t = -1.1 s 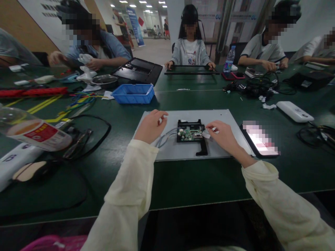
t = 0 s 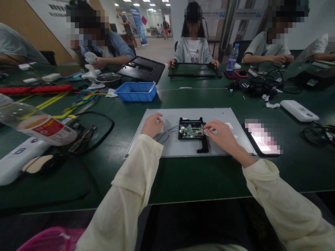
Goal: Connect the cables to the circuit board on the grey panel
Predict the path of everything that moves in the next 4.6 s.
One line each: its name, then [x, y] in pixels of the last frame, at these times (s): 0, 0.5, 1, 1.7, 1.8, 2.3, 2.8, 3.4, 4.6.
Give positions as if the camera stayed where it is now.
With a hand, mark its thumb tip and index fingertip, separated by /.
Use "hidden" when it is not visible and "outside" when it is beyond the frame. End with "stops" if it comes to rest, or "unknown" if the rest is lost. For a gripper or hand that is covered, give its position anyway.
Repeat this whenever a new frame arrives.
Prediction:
long white tape strip: [159, 120] [162, 129] [164, 136] [165, 140] stops
left hand: [161, 122]/[163, 116] [155, 117]/[159, 116] [166, 128]/[168, 126] [166, 137]/[167, 130] [166, 139]/[168, 129] [167, 138]/[168, 128] [164, 134]/[167, 130] stops
right hand: [207, 130]/[204, 130] [209, 129]/[204, 129] [208, 130]/[203, 130] [191, 143]/[184, 137] [182, 149]/[176, 139] [165, 159]/[166, 152] [166, 160]/[164, 154] [165, 163]/[164, 152] [167, 161]/[169, 159]

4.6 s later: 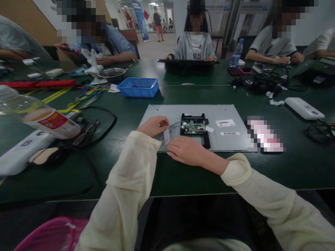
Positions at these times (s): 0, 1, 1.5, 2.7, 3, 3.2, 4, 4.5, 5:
long white tape strip: [166, 137] [163, 126] [161, 121] stops
short white tape piece: [209, 129] [209, 129] [214, 124] hidden hidden hidden [214, 115] [215, 115] hidden
left hand: [167, 128]/[168, 127] [162, 119]/[163, 118] [162, 114]/[162, 105] [191, 131]/[193, 125] stops
right hand: [168, 155]/[170, 153] [213, 122]/[211, 123] [213, 124]/[213, 125] [187, 115]/[185, 116] [204, 111]/[200, 111] [216, 115]/[211, 114] [217, 122]/[215, 117] [216, 118]/[213, 115] [213, 112]/[213, 113]

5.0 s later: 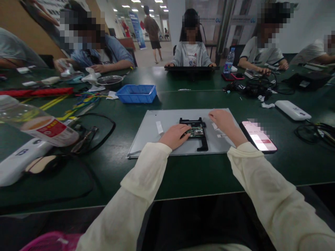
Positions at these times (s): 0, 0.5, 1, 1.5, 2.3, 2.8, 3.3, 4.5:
short white tape piece: hidden hidden hidden hidden hidden [216, 125] [210, 128] [205, 129]
right hand: [210, 116]/[209, 117] [188, 119]/[188, 120] [188, 120]/[186, 121] [187, 120]/[185, 120] [201, 118]/[195, 115] [217, 125]/[217, 121] [212, 127]/[210, 128] [205, 131]/[204, 129]

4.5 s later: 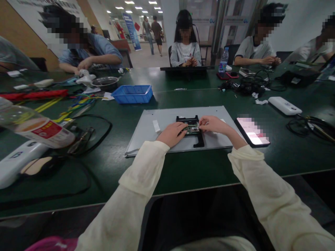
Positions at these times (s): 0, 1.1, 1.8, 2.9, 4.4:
long white tape strip: [157, 125] [157, 125] [157, 126] [164, 130] [164, 132]
left hand: [186, 132]/[189, 126] [187, 132]/[189, 126] [152, 122]/[150, 115] [163, 122]/[163, 121] [166, 139]/[165, 126]
right hand: [200, 128]/[200, 126] [200, 128]/[201, 128] [202, 120]/[200, 117] [199, 121]/[196, 118] [169, 142]/[169, 142]

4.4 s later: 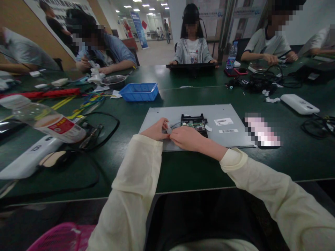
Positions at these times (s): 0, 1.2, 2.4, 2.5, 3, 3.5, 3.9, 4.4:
left hand: [170, 136]/[170, 123] [173, 120]/[168, 127] [173, 120]/[169, 127] [173, 120]/[169, 127] [173, 122]/[170, 126] [174, 130]/[172, 127] [172, 128]/[171, 127] [171, 123]/[170, 124]
right hand: [173, 140]/[174, 140] [173, 143]/[168, 142] stops

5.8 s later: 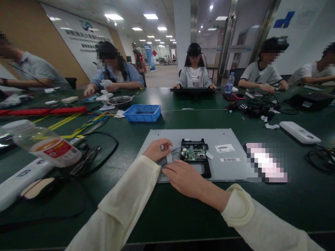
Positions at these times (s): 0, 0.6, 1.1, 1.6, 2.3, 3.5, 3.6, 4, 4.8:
long white tape strip: [169, 158] [169, 159] [169, 160] [167, 160] [168, 154] [167, 143] [166, 144] [161, 141] [161, 141]
short white tape piece: [210, 155] [210, 155] [210, 155] [210, 156] [210, 157] [218, 147] [218, 146] [216, 143] [211, 136]
left hand: [171, 150]/[172, 147] [173, 153]/[173, 151] [173, 153]/[173, 150] [172, 150]/[172, 148] [168, 148]/[167, 148] [161, 139]/[165, 138] [164, 139]/[168, 139] [174, 151]/[177, 148] [166, 151]/[170, 151]
right hand: [169, 178]/[162, 173] [167, 181]/[161, 175] [167, 181]/[162, 174] [202, 151]/[197, 146] [211, 155]/[211, 156] [223, 146]/[219, 143] [223, 146]/[218, 142] [197, 142]/[194, 137] [210, 134]/[205, 135]

